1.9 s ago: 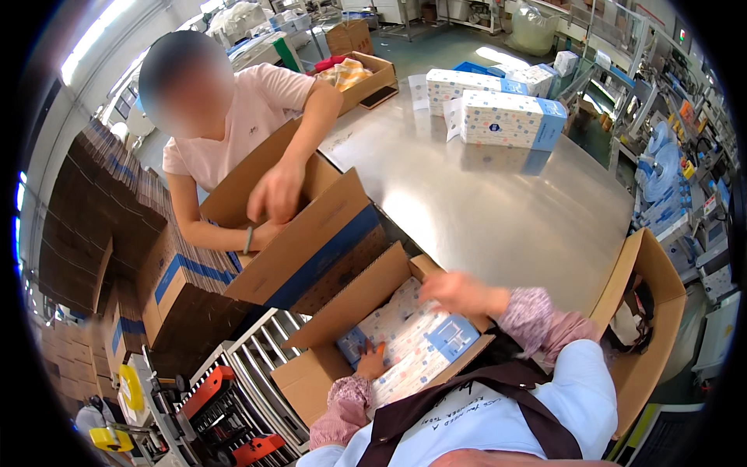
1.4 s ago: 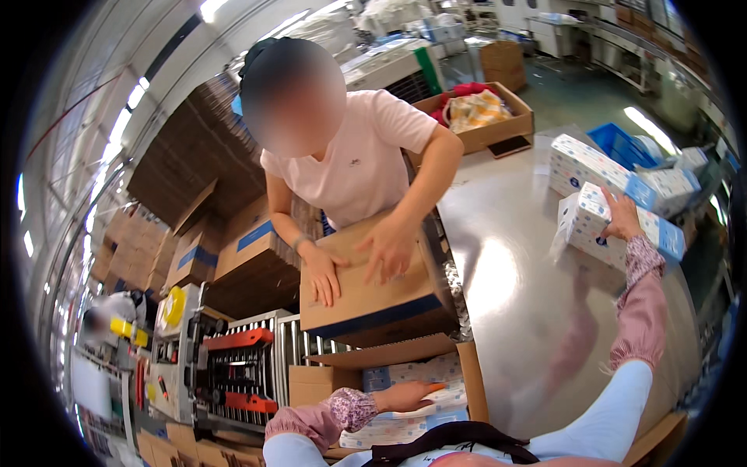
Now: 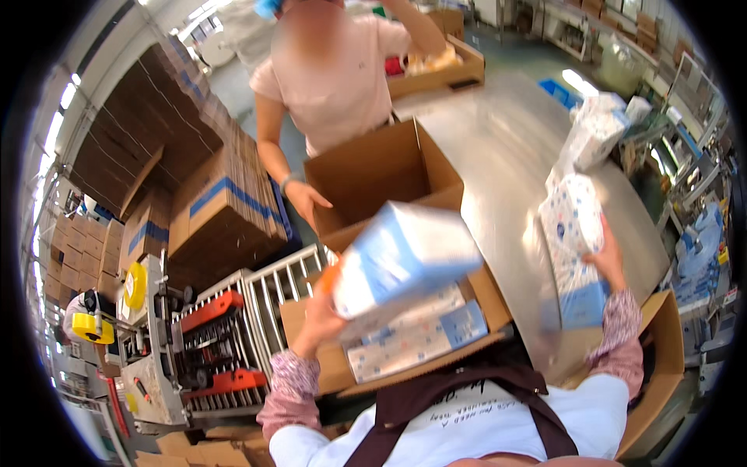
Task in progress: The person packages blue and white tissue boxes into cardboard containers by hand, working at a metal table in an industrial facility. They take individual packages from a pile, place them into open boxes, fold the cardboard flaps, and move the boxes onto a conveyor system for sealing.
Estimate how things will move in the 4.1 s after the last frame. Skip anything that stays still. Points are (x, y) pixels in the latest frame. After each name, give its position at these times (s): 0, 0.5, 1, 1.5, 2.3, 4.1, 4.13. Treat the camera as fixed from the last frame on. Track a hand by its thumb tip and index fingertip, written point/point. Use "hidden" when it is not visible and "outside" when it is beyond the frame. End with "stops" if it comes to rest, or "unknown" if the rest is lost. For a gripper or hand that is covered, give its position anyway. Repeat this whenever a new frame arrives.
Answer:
brown cardboard carton with blue stripe: (397, 327) (397, 327) (397, 327) (397, 327) (372, 328) (243, 323) (237, 321)
blue and white tissue pack: (403, 265) (410, 316) (379, 332) (375, 340) (375, 340) hidden hidden
blue and white tissue pack: (574, 251) (382, 278) (360, 306) (358, 310) (358, 310) hidden hidden
left hand: (367, 307)/(342, 260) (394, 334)/(406, 305) (370, 354)/(365, 325) (350, 349)/(322, 334) (317, 341)/(290, 333) (226, 319)/(217, 317) (231, 319)/(221, 315)
right hand: (586, 259)/(601, 213) (407, 280)/(366, 274) (375, 318)/(362, 302) (402, 293)/(404, 281) (454, 278)/(461, 273) (308, 303)/(315, 292) (298, 302)/(306, 290)

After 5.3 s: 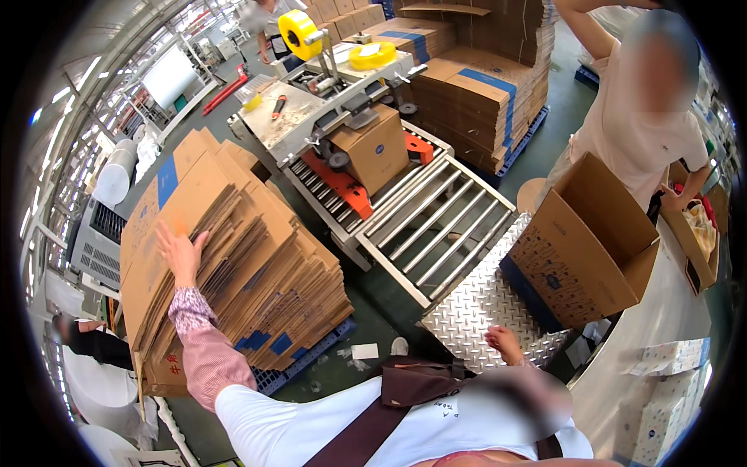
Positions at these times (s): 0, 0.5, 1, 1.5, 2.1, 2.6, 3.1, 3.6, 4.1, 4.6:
brown cardboard carton with blue stripe: (163, 222) (249, 235) (491, 267) (514, 292) (473, 261) (474, 273) (507, 300) (478, 281) (470, 299) (488, 310)
left hand: (198, 231)/(180, 226) (347, 353)/(346, 329) (445, 270)/(442, 237) (469, 216)/(473, 196) (403, 309)/(425, 286) (462, 268)/(478, 253) (419, 247)/(419, 256) (520, 331)/(513, 325) (404, 234)/(402, 230) (441, 284)/(459, 260)
right hand: (487, 330)/(485, 330) (371, 251)/(369, 240) (598, 364)/(611, 364) (559, 348)/(571, 347) (459, 286)/(468, 282) (514, 276)/(529, 273) (588, 345)/(589, 339) (549, 325)/(560, 311) (552, 357)/(572, 345) (531, 366)/(553, 353)

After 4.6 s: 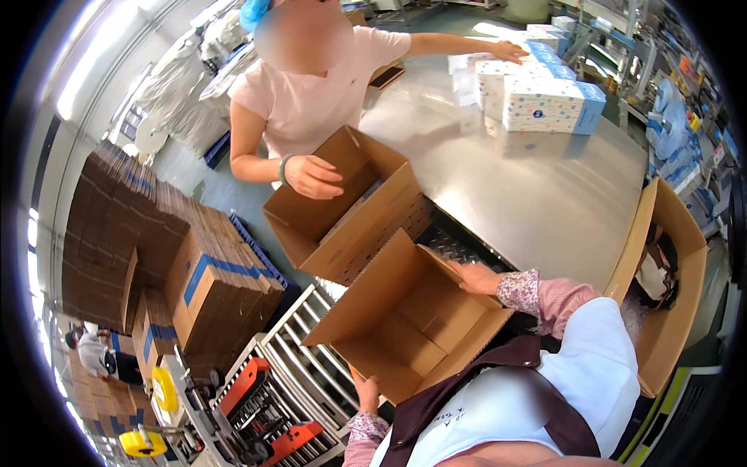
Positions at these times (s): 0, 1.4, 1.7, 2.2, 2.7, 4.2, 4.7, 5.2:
blue and white tissue pack: (552, 106) (502, 145) (388, 168) (447, 319) (463, 317) hidden hidden hidden
blue and white tissue pack: (524, 77) (496, 85) (523, 126) (363, 224) (437, 296) hidden hidden hidden
blue and white tissue pack: hidden (520, 70) (520, 70) (520, 70) (520, 70) (403, 206) (449, 334) (458, 321)
blue and white tissue pack: hidden hidden hidden hidden (505, 53) (536, 110) (524, 178) (406, 293)
left hand: (377, 377)/(355, 358) (483, 179)/(467, 131) (393, 266)/(366, 213) (449, 334)/(437, 312) (443, 337)/(439, 321) (387, 305)/(354, 254) (435, 308)/(424, 292) (443, 330)/(429, 307)
right hand: (460, 285)/(448, 261) (513, 123)/(496, 91) (533, 147)/(524, 104) (438, 261)/(418, 196) (440, 210)/(434, 209) (568, 142)/(560, 102) (547, 195)/(538, 139) (417, 293)/(396, 302)

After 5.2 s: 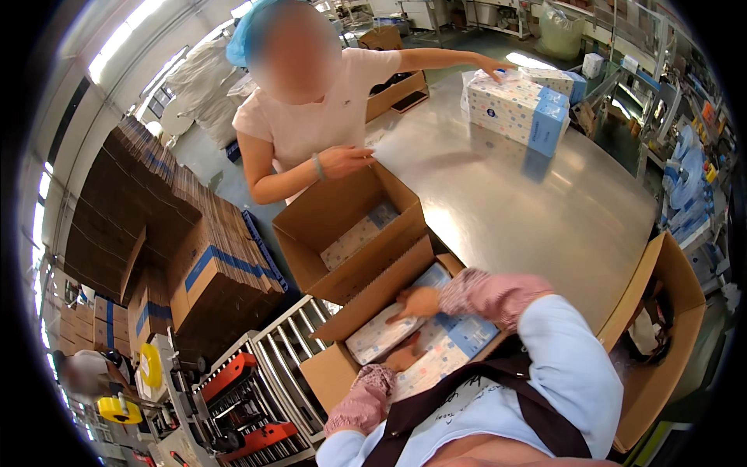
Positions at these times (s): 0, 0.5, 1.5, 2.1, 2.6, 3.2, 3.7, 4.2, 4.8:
blue and white tissue pack: hidden hidden (529, 108) (529, 108) (529, 108) (529, 108) (524, 119) (518, 124) (517, 217)
left hand: (428, 356)/(419, 332) (417, 362)/(409, 337) (381, 359)/(382, 345) (396, 357)/(395, 343) (402, 362)/(403, 348) (405, 355)/(403, 343) (417, 363)/(413, 348) (480, 288)/(485, 268) (494, 225)/(499, 181)
right hand: (409, 316)/(387, 322) (432, 310)/(418, 300) (597, 359)/(592, 362) (600, 357)/(606, 350) (628, 354)/(628, 349) (456, 325)/(448, 292) (536, 128)/(539, 102) (539, 127)/(535, 97) (536, 209)/(517, 175)

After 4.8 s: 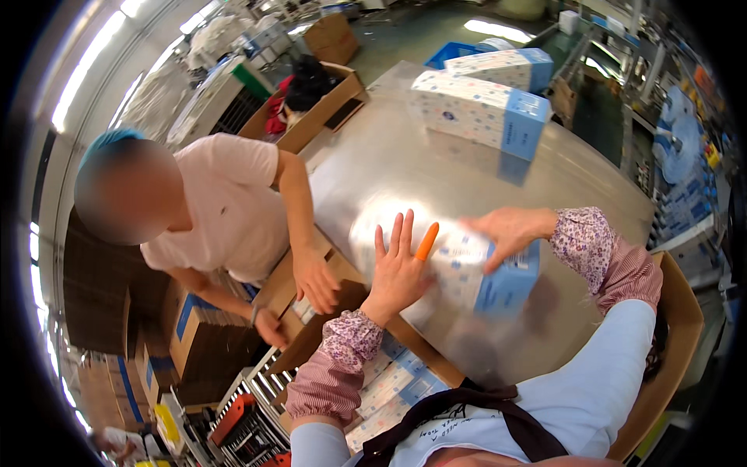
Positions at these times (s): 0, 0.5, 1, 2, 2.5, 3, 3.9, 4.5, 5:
brown cardboard carton with blue stripe: (379, 379) (379, 379) (379, 379) (379, 379) (379, 379) (347, 404) (341, 422) (300, 425) (239, 435)
blue and white tissue pack: (467, 266) (469, 318) (483, 290) (393, 391) (356, 407) (358, 404) hidden hidden hidden
blue and white tissue pack: (481, 113) (476, 123) (533, 223) (320, 346) (325, 390) (333, 384) hidden hidden hidden
left hand: (434, 286)/(434, 233) (466, 290)/(462, 285) (472, 311)/(488, 256) (385, 396)/(372, 371) (358, 415)/(348, 397) (314, 422)/(292, 414) (332, 436)/(318, 435) (265, 424)/(274, 426) (240, 421)/(234, 420)
right hand: (490, 256)/(465, 208) (506, 145)/(502, 98) (552, 243)/(545, 180) (378, 374)/(372, 315) (341, 382)/(316, 389) (381, 353)/(379, 333) (353, 383)/(349, 378) (347, 377)/(352, 367) (258, 397)/(263, 389)

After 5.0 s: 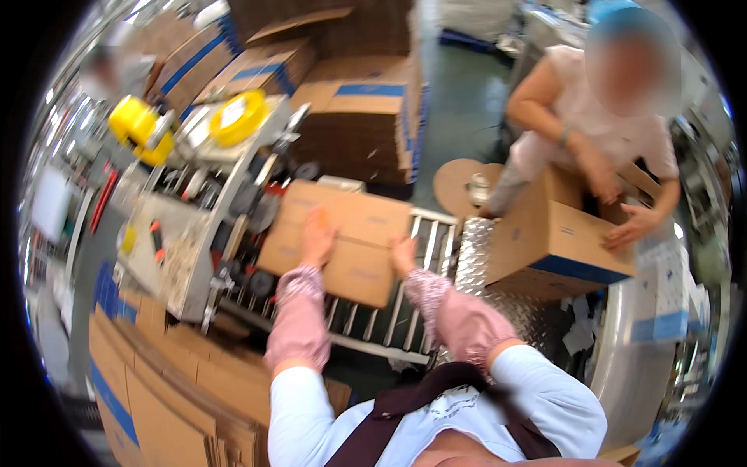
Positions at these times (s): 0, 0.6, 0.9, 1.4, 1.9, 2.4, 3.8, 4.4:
brown cardboard carton with blue stripe: (336, 242) (297, 241) (297, 241) (297, 241) hidden hidden hidden hidden
brown cardboard carton with blue stripe: (123, 403) (123, 403) (149, 454) outside (530, 354) (538, 344) (517, 360) (502, 353)
left hand: (346, 228)/(333, 216) (363, 290)/(354, 262) (208, 458)/outside outside (475, 419)/(479, 418) (494, 326)/(478, 302) (521, 346)/(526, 328) (406, 362)/(412, 342)
right hand: (395, 236)/(404, 235) (443, 356)/(435, 357) (477, 368)/(471, 369) (397, 399)/(385, 391) (640, 354)/(645, 349) (591, 364)/(610, 347) (547, 361)/(559, 341) (592, 351)/(572, 343)

